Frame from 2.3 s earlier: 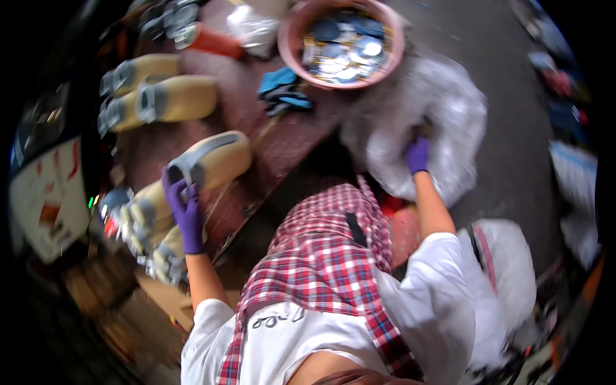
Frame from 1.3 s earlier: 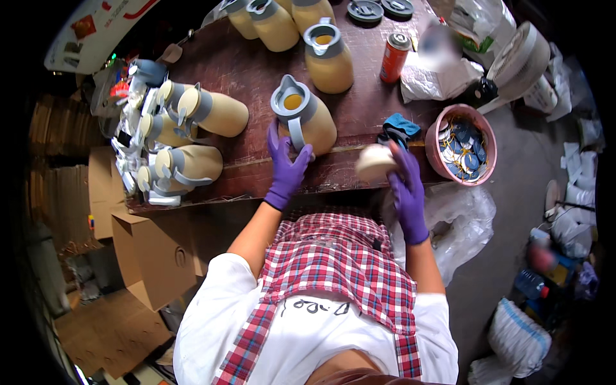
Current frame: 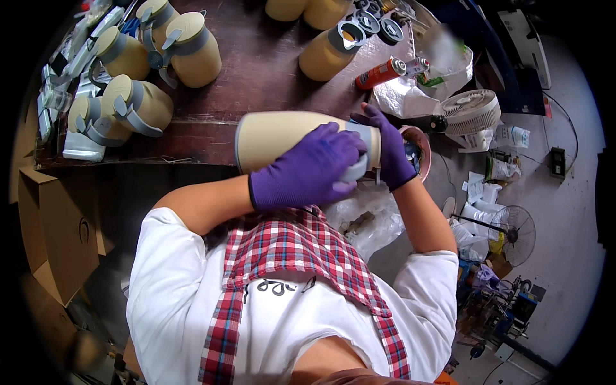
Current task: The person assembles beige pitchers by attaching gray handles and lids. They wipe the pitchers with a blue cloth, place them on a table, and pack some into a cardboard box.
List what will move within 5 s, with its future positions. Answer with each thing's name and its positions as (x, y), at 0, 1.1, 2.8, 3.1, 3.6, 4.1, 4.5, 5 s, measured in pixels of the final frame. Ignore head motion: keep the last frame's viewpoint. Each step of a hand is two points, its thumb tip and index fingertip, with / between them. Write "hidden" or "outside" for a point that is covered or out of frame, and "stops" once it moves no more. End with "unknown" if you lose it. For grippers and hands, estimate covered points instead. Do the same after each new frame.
beige pitcher with gray handle: (294, 144) (308, 147) (295, 85) (295, 85) (295, 85) (282, 90) (280, 89) (270, 89)
round beige lid with gray lever: (372, 149) (343, 98) (312, 67) (312, 67) (312, 67) (292, 73) (291, 72) (279, 71)
round blue and white tag with gold string: hidden hidden (291, 143) (304, 121) (284, 110) (279, 93) (254, 97) (229, 103)
left hand: (351, 180)/(359, 154) (307, 132)/(307, 105) (259, 138)/(265, 136) (259, 96)/(268, 95) (271, 112)/(278, 95) (264, 114)/(278, 107) (246, 88)/(261, 91) (235, 81)/(238, 71)
right hand: (370, 118)/(360, 108) (335, 135)/(350, 97) (291, 147)/(289, 135) (312, 121)/(307, 112) (297, 111)/(298, 107) (304, 101)/(294, 83) (297, 101)/(292, 89) (294, 109)/(287, 86)

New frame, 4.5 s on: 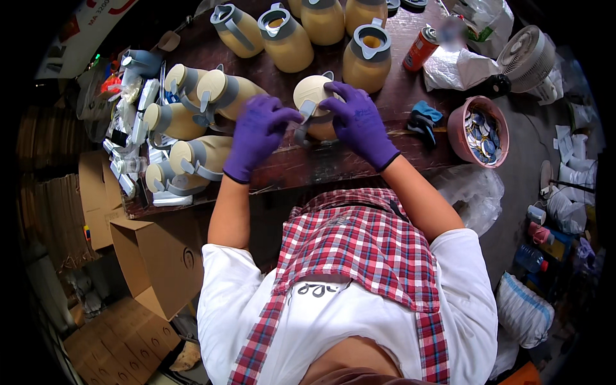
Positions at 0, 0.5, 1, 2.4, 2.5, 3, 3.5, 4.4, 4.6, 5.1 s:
beige pitcher with gray handle: (319, 110) (310, 112) (322, 112) (223, 120) stops
beige pitcher with gray handle: (367, 59) (367, 59) (367, 59) (359, 60) (353, 68) (341, 126) (340, 117) stops
round beige lid with gray lever: (314, 95) (304, 98) (319, 98) (196, 114) stops
round blue and white tag with gold string: (300, 124) (285, 133) (295, 95) hidden hidden hidden hidden hidden hidden hidden
round blue and white tag with gold string: hidden hidden hidden hidden hidden hidden hidden (392, 111) (379, 136) (339, 161)
round blue and white tag with gold string: hidden hidden hidden hidden hidden hidden hidden (389, 108) (298, 139) (298, 139)
left hand: (284, 122)/(297, 120) (281, 113)/(281, 102) (287, 94)/(282, 86) (346, 50)/(361, 44) (342, 57)/(352, 50) (352, 148)/(351, 115) (354, 169)/(355, 143) (349, 163)/(360, 155) (348, 169)/(360, 155) (295, 159)/(302, 162)
right hand: (338, 115)/(326, 107) (337, 124)/(319, 107) (355, 125)/(334, 106) (400, 192)/(395, 183) (426, 209)/(427, 200) (498, 142)/(502, 130) (505, 139)/(509, 130) (394, 110)/(395, 99) (382, 133)/(380, 121) (346, 162)/(349, 158)

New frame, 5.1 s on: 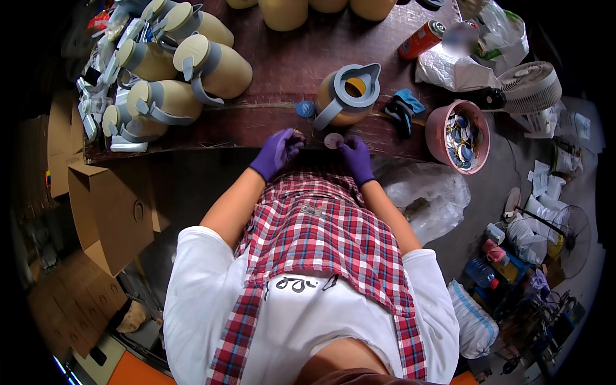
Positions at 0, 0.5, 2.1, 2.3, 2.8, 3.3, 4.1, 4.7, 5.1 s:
beige pitcher with gray handle: (346, 96) (349, 95) (328, 91) (280, 84) (305, 85) (329, 117) (316, 158) (272, 162) (240, 167)
round beige lid with gray lever: hidden hidden hidden hidden hidden hidden (399, 209) (306, 112) (242, 172)
round blue and white tag with gold string: (334, 141) (334, 120) hidden hidden hidden (286, 147) hidden hidden hidden
left hand: (290, 130)/(297, 134) (319, 109)/(339, 101) (265, 99)/(274, 86) (243, 119)/(243, 94) (271, 105)/(263, 87) (298, 112)/(288, 85) (313, 166)/(316, 131) (216, 185)/(242, 137) (189, 183)/(213, 129)
right hand: (342, 144)/(345, 141) (348, 118)/(357, 110) (356, 132)/(364, 113) (392, 200)/(392, 195) (368, 201)/(374, 198) (377, 183)/(380, 181) (394, 215)/(405, 204) (380, 212)/(380, 91) (284, 205)/(231, 153)

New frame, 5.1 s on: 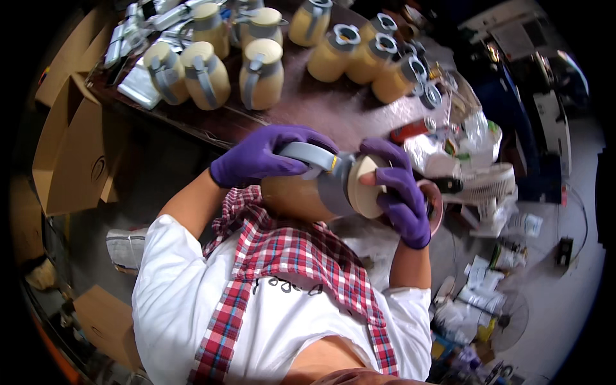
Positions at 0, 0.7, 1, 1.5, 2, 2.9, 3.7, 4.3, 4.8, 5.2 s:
beige pitcher with gray handle: (310, 185) (278, 126) (252, 147) (234, 116) (221, 131) (245, 137) (248, 125) (251, 133) (242, 111) (248, 112)
round beige lid with gray lever: (367, 187) (353, 145) (305, 144) (226, 83) (234, 96) (272, 105) (299, 102) (280, 93) (239, 91) (248, 92)
round blue and white tag with gold string: hidden hidden hidden hidden hidden (277, 126) (296, 101) (261, 101) (228, 118) (235, 117)
left hand: (312, 175)/(333, 152) (320, 170)/(326, 143) (280, 156)/(282, 131) (217, 125)/(210, 120) (227, 126)/(215, 112) (244, 120)/(232, 93) (275, 131)/(262, 112) (265, 123)/(254, 110) (240, 139)/(233, 122) (243, 144)/(234, 125)
right hand: (381, 211)/(370, 174) (355, 150)/(363, 128) (313, 136)/(305, 104) (276, 50)/(269, 39) (225, 97)/(214, 69) (265, 92)/(266, 72) (292, 84)/(287, 77) (274, 66)/(267, 66) (246, 11)/(256, 6) (260, 8)/(269, 7)

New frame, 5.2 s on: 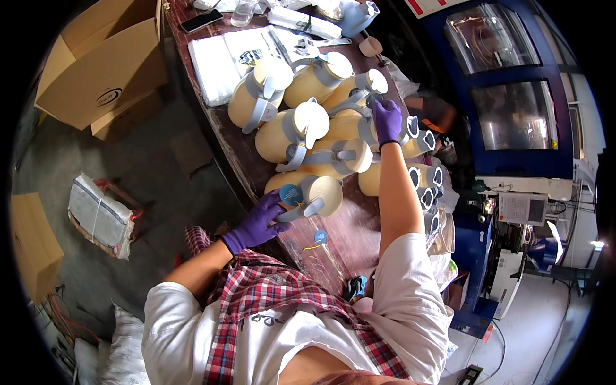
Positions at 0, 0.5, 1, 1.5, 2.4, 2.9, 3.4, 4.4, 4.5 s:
beige pitcher with gray handle: (300, 194) (298, 194) (300, 188) (320, 182) stops
beige pitcher with gray handle: (380, 179) (380, 179) (380, 179) (386, 168) (421, 217) (415, 292) stops
round beige lid with gray lever: (325, 195) (321, 196) (324, 187) (342, 178) stops
round blue and white tag with gold string: (291, 195) (284, 200) (281, 193) (285, 175) hidden hidden hidden hidden hidden
round blue and white tag with gold string: (321, 237) (321, 237) (321, 237) (321, 237) (318, 236) (342, 297) (345, 265) (373, 270) (373, 270)
left hand: (286, 227)/(288, 206) (284, 232)/(285, 211) (288, 223)/(284, 203) (274, 224)/(271, 208) (390, 186)/(398, 186) (342, 258)/(351, 250) (316, 245)/(318, 246) (356, 252)/(369, 251) (359, 250)/(373, 251)
right hand: (370, 100)/(375, 102) (388, 114)/(390, 116) (399, 154)/(405, 148) (379, 184)/(394, 185) (305, 235)/(315, 230) (334, 290)/(331, 285) (338, 257)/(334, 254) (364, 253)/(368, 248) (363, 252)/(369, 247)

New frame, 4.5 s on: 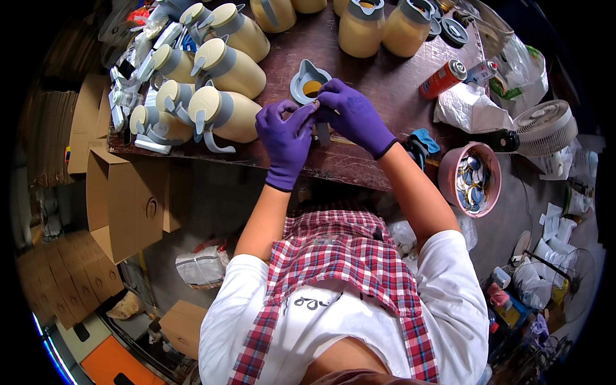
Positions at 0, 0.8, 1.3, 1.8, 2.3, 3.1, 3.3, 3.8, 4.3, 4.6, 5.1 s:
beige pitcher with gray handle: (311, 96) (315, 100) (318, 105) (285, 98) (278, 94) (318, 171) (299, 178) (256, 136) (248, 145) (230, 134) (216, 145)
round beige lid with gray lever: hidden hidden hidden hidden hidden (351, 172) (333, 177) (344, 140) (299, 127) (303, 118) (260, 119)
round blue and white tag with gold string: (321, 125) (315, 115) hidden hidden hidden (305, 145) (286, 145) (268, 117) hidden hidden hidden
left hand: (311, 117)/(319, 103) (278, 93)/(277, 85) (272, 94)/(285, 80) (269, 134)/(272, 126) (252, 138)/(252, 128) (312, 180)/(302, 145) (305, 189)/(296, 149) (308, 159)/(300, 129) (279, 129)/(273, 102) (269, 132)/(264, 106) (243, 124)/(240, 103)
right hand: (319, 114)/(320, 103) (325, 107)/(312, 84) (322, 104)/(308, 81) (369, 181)/(372, 167) (385, 228)/(388, 225) (374, 198)/(378, 151) (342, 203)/(340, 140) (343, 128)/(355, 100) (309, 99)/(298, 67) (302, 99)/(302, 71) (276, 103)/(248, 75)

